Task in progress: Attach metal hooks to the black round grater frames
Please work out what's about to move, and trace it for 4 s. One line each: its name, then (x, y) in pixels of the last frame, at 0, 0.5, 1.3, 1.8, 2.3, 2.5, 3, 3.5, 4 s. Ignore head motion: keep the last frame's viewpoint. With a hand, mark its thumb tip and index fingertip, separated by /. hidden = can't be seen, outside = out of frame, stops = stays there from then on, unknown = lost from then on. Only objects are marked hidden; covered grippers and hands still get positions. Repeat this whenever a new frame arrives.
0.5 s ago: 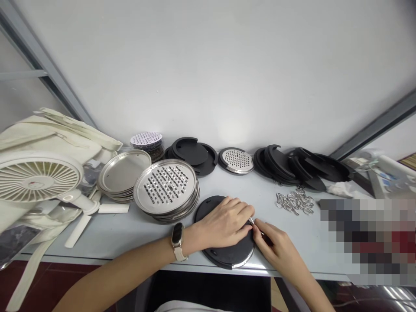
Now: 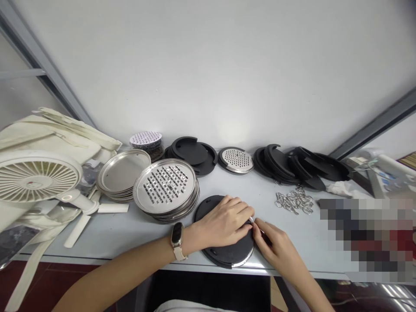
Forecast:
right hand: (253, 227)/(257, 238) (254, 227)/(255, 237) (254, 227)/(253, 235) (254, 224)/(252, 231) (254, 225)/(251, 232) (254, 224)/(250, 231) (254, 225)/(251, 232) (255, 225)/(255, 234) (254, 224)/(251, 231)

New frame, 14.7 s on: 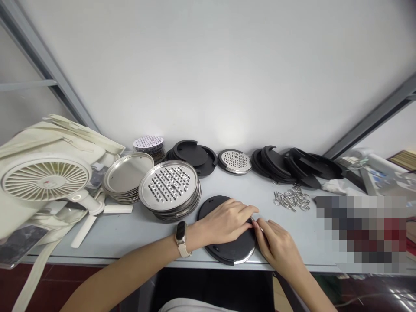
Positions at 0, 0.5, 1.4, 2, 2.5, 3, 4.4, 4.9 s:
left hand: (253, 224)/(259, 215) (253, 224)/(257, 217) (254, 227)/(260, 223) (253, 225)/(257, 225) (254, 226)/(253, 222) (251, 225)/(252, 222) (251, 225)/(258, 220) (252, 225)/(255, 219)

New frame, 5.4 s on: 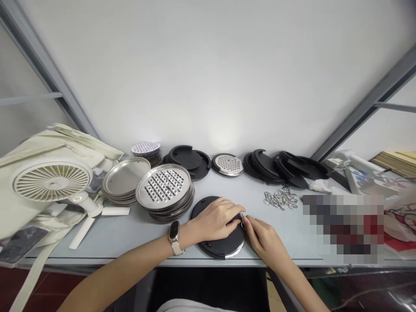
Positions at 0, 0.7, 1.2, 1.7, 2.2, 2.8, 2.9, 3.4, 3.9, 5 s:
right hand: (245, 221)/(245, 232) (244, 221)/(241, 225) (244, 222)/(241, 227) stops

